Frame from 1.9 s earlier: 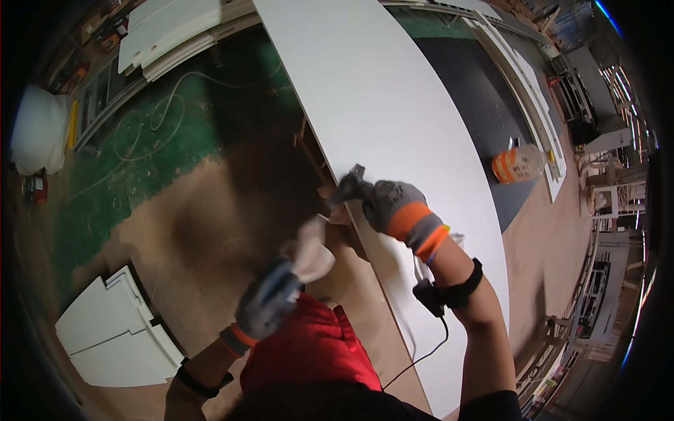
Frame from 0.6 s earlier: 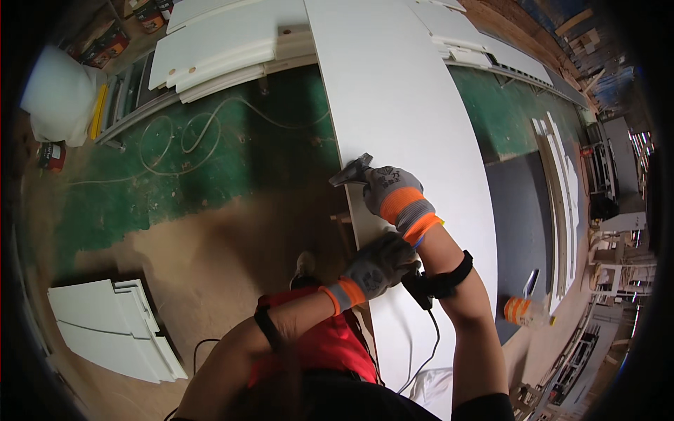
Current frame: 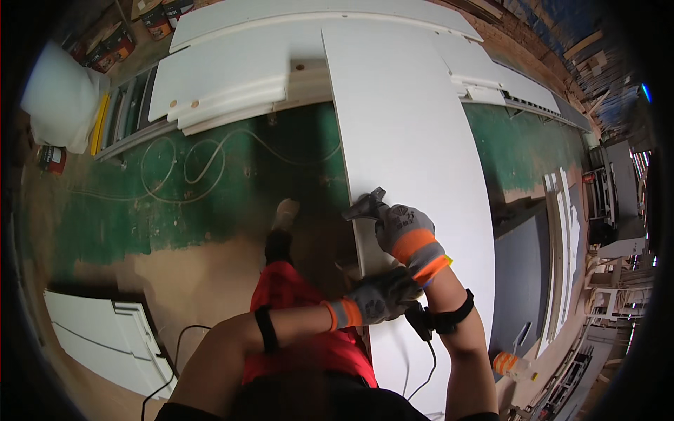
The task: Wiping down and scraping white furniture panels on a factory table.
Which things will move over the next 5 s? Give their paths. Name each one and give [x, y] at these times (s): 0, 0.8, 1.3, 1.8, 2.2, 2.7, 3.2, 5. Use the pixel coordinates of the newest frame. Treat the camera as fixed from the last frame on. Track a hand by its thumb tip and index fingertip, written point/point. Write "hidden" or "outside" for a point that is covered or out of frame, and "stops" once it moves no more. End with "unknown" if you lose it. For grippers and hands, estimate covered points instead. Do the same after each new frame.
scraper with yellow handle: [383, 216] [344, 57] [401, 40] [473, 337] [464, 325] [472, 260] [462, 158] [430, 68]
beige rag: hidden hidden [309, 31] [339, 10] [354, 11] [350, 18] [321, 9] [331, 25]
left hand: [404, 307]/[421, 294] [370, 108]/[378, 98] [308, 33]/[311, 26] [344, 2]/outside outside [359, 5]/outside outside [332, 26]/[336, 28]
right hand: [384, 224]/[384, 217] [341, 56]/[340, 58] [398, 45]/[400, 33] [469, 337]/[479, 323] [461, 326]/[470, 314] [468, 261]/[471, 252] [458, 158]/[457, 152] [428, 69]/[429, 64]

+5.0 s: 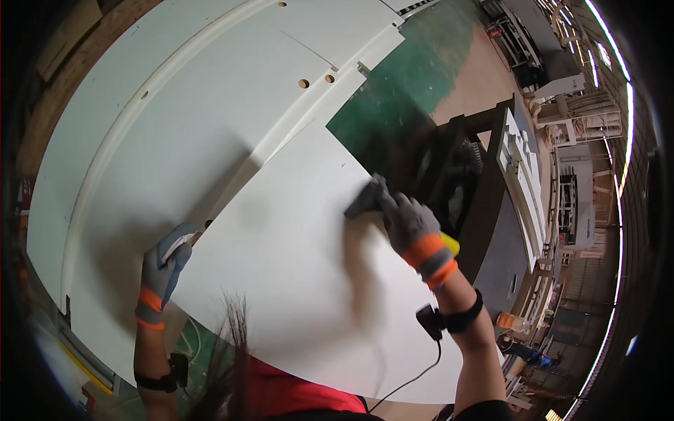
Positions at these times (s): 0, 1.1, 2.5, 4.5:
scraper with yellow handle: [392, 213] [393, 203] [342, 139] [486, 348]
beige rag: [179, 243] [178, 247] [182, 250] [126, 230]
left hand: [183, 246]/[188, 232] [181, 250]/[188, 234] [180, 254]/[187, 233] [124, 233]/[132, 222]
right hand: [390, 216]/[383, 195] [396, 211]/[384, 185] [347, 145]/[338, 135] [481, 352]/[496, 336]

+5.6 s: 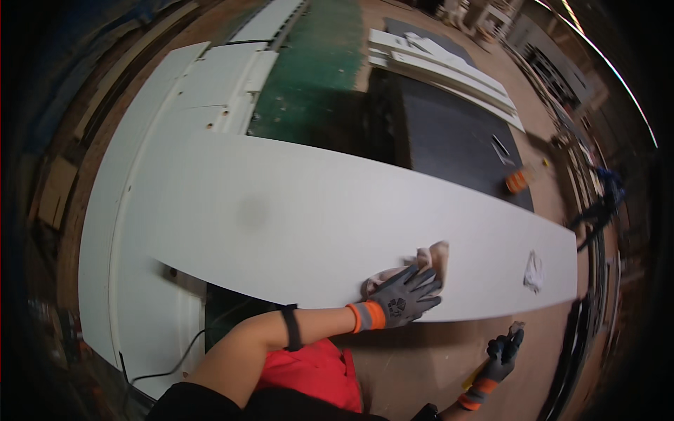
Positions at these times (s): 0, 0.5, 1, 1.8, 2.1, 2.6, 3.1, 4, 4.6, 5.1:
scraper with yellow handle: [500, 352] [459, 250] [482, 300] [422, 419] [487, 368] [478, 345] [431, 412] [459, 403] [540, 259] [481, 181]
beige rag: [419, 266] [178, 141] [125, 223] [407, 378] [364, 212] [336, 138] [463, 252] [457, 381] [483, 160] [482, 131]
left hand: [420, 314]/[438, 299] [201, 153]/[198, 142] [128, 215]/[123, 214] [414, 375]/[425, 375] [337, 231]/[342, 219] [338, 161]/[340, 144] [449, 277]/[462, 265] [455, 376]/[459, 380] [478, 144]/[476, 134] [466, 147]/[456, 133]
right hand: [496, 345]/[518, 328] [456, 251]/[474, 226] [479, 295]/[499, 282] [428, 404]/[429, 400] [482, 369]/[494, 358] [473, 349]/[486, 334] [429, 406]/[432, 403] [460, 399]/[461, 395] [536, 259]/[532, 243] [480, 177]/[486, 170]

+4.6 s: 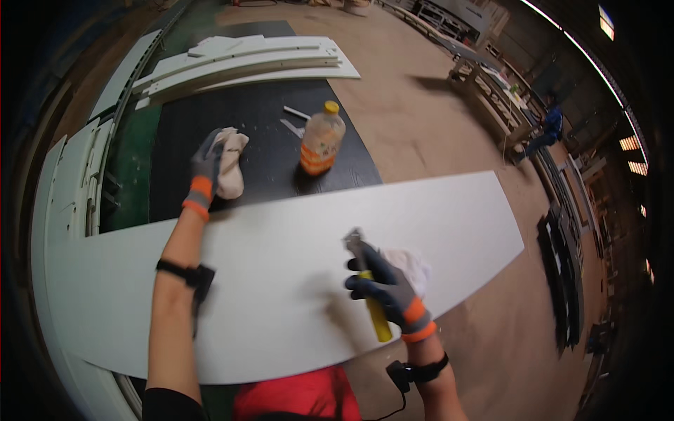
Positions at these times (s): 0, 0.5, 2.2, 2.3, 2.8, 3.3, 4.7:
scraper with yellow handle: [366, 279] [271, 177] [267, 162] stops
beige rag: [230, 161] [249, 115] stops
folded white cloth: [408, 272] [408, 272] [424, 221] [378, 212] [436, 181] [440, 181] [391, 200]
plastic bottle with yellow cap and orange label: [321, 141] [321, 141] [321, 141] [321, 141] [321, 141] [317, 143] [339, 171]
left hand: [219, 143]/[219, 130] [194, 161]/[189, 148] [276, 210]/[261, 180] [245, 204]/[239, 182] [286, 175]/[271, 140] [310, 161]/[288, 141] [322, 189]/[328, 155]
right hand: [357, 281]/[358, 246] [257, 178]/[277, 160] [417, 226]/[411, 220] [361, 230]/[371, 202] [424, 184]/[431, 174] [430, 186]/[438, 178] [422, 187]/[389, 179]

